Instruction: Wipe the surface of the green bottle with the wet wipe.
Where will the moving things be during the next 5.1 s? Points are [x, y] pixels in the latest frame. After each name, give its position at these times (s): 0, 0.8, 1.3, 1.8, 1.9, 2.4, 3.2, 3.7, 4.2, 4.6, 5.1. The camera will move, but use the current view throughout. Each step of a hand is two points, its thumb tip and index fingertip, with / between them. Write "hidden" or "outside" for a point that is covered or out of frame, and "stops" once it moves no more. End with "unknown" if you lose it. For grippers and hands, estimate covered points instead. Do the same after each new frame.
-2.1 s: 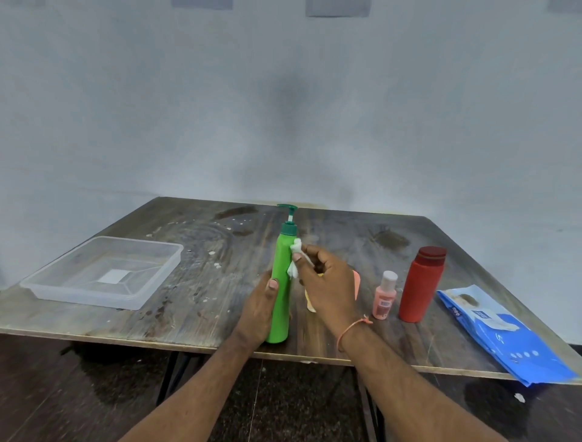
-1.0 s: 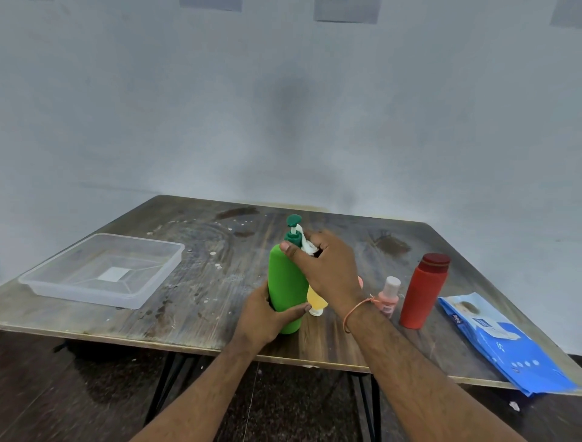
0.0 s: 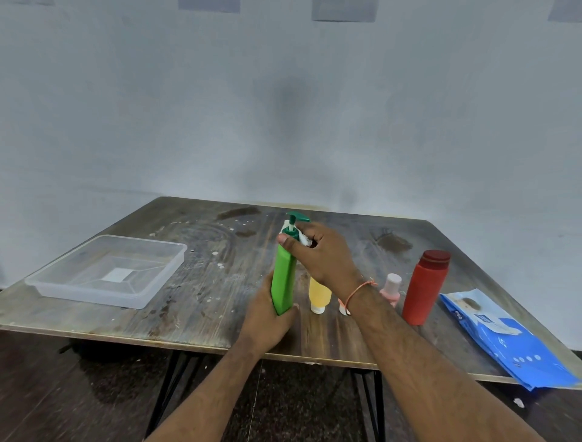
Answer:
white wet wipe: [300, 235] [305, 236] [300, 249] [294, 205] [289, 206] [297, 206] [294, 252] [297, 238] [303, 275] [300, 290] [299, 281]
left hand: [298, 308]/[287, 279] [308, 302]/[282, 277] [304, 306]/[284, 282] [304, 306]/[283, 285] [305, 306]/[282, 284] [305, 305]/[282, 283] [304, 308]/[287, 286] [305, 307]/[285, 284] [303, 306]/[271, 275] [284, 302]/[272, 277] [291, 289]/[274, 273]
right hand: [281, 234]/[286, 236] [297, 237]/[299, 243] [294, 248]/[294, 242] [306, 211]/[297, 200] [306, 212]/[291, 201] [306, 212]/[298, 200] [306, 271]/[294, 251] [310, 256]/[301, 235] [304, 286]/[307, 262] [300, 294]/[301, 307] [294, 292]/[287, 286]

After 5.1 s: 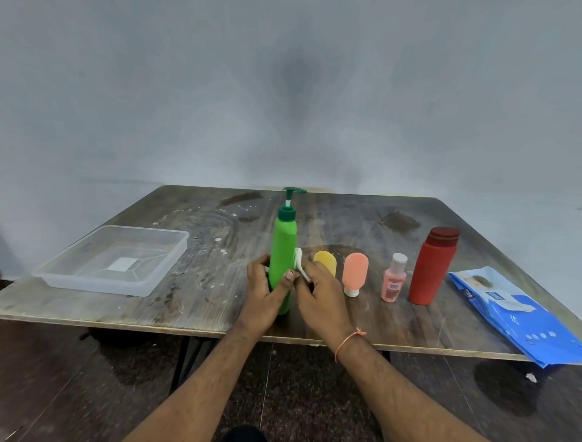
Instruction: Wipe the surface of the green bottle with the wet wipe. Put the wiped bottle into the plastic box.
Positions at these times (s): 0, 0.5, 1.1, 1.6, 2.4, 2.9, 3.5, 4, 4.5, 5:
green pump bottle: [284, 255] [284, 249] [281, 249] [280, 250] [279, 248] [280, 249] [282, 250] [285, 247] [287, 242] [272, 216]
white wet wipe: [300, 264] [288, 295] [299, 299] [310, 299] [427, 315] [459, 319] stops
left hand: [292, 272]/[276, 256] [268, 266]/[269, 256] [263, 267]/[270, 260] [254, 270]/[259, 257] [281, 277]/[274, 261] [282, 279]/[274, 261] [279, 272]/[273, 255] [275, 273]/[275, 254] [284, 257]/[280, 235] [271, 230]/[272, 210]
right hand: [296, 275]/[288, 270] [285, 302]/[283, 299] [297, 300]/[295, 304] [316, 299]/[305, 299] [430, 317]/[433, 308] [455, 328]/[461, 310] [368, 315]/[369, 295] [292, 267]/[304, 238] [303, 257]/[309, 230] [329, 261]/[322, 253]

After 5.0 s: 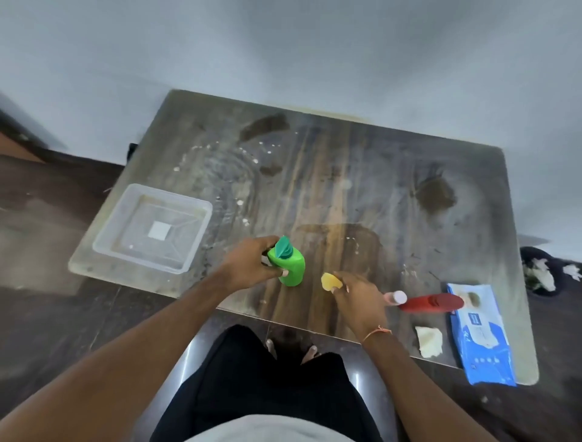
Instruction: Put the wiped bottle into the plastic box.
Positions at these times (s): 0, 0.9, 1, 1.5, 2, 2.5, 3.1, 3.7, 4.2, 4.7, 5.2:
green pump bottle: [288, 263] [93, 218] [86, 219] [96, 228] [95, 232] [97, 236] [104, 238] stops
yellow squeeze tube: [331, 282] [176, 228] [160, 229] [133, 244] [132, 247] [130, 250] stops
peach squeeze tube: [358, 285] [358, 285] [358, 285] [358, 285] [358, 285] [358, 285] [358, 285] [358, 285] [358, 285] [359, 288] [324, 275]
small pink bottle with white cap: [394, 298] [394, 298] [394, 298] [394, 298] [394, 298] [394, 298] [394, 298] [394, 298] [394, 298] [387, 300] [364, 290]
left hand: [286, 273]/[288, 253] [75, 225]/[78, 205] [68, 227]/[72, 206] [75, 231]/[84, 211] [73, 233]/[81, 212] [74, 237]/[82, 215] [85, 280]/[82, 266] [211, 276]/[227, 250] [331, 295]/[340, 264] [361, 289]/[369, 282] [320, 274]/[329, 265]
right hand: [336, 290]/[333, 273] [170, 229]/[170, 214] [153, 229]/[152, 215] [122, 238]/[126, 230] [125, 245]/[125, 237] [119, 248]/[123, 240] [138, 257]/[143, 239] [239, 275]/[254, 248] [382, 313]/[391, 286] [395, 313]/[394, 291] [372, 297]/[373, 276]

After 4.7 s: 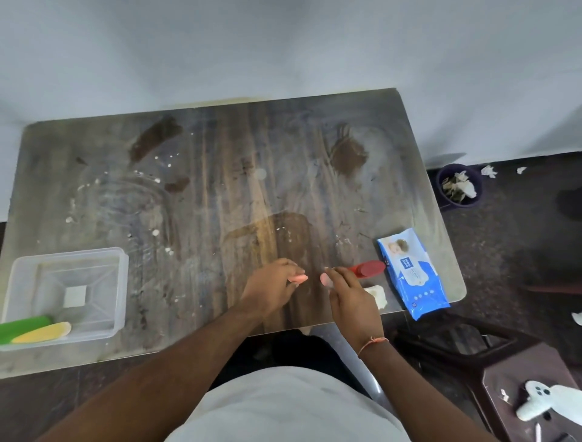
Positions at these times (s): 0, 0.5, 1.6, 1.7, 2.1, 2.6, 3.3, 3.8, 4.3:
peach squeeze tube: [298, 279] [261, 281] [64, 323] [65, 325] [69, 329] stops
small pink bottle with white cap: [326, 280] [301, 281] [81, 320] [80, 321] [77, 326] [77, 328] [74, 330] stops
left hand: [297, 282]/[303, 271] [253, 284]/[260, 271] [32, 329]/[40, 315] [32, 331]/[40, 317] [36, 334]/[44, 323] [38, 337]/[47, 322] [34, 340]/[41, 325] [37, 351]/[41, 319] [61, 339]/[67, 308]
right hand: [333, 292]/[327, 273] [306, 289]/[303, 268] [65, 329]/[68, 305] [62, 329]/[66, 305] [57, 331]/[63, 307] [60, 334]/[64, 310] [59, 340]/[62, 314] [62, 345]/[63, 315] [94, 340]/[105, 301]

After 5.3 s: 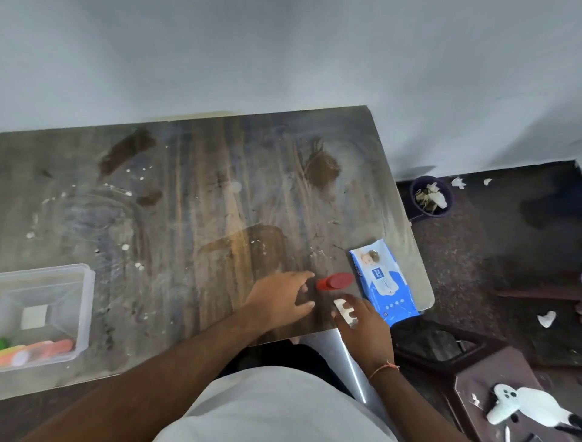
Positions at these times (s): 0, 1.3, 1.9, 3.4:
red shampoo bottle: [335, 283] [142, 292] [64, 335] [74, 338]
left hand: [315, 300]/[313, 271] [109, 320]/[108, 305] [15, 371]/[16, 362] [28, 373]/[41, 382]
right hand: [334, 313]/[339, 298] [125, 313]/[125, 283] [32, 359]/[17, 335] [42, 361]/[39, 333]

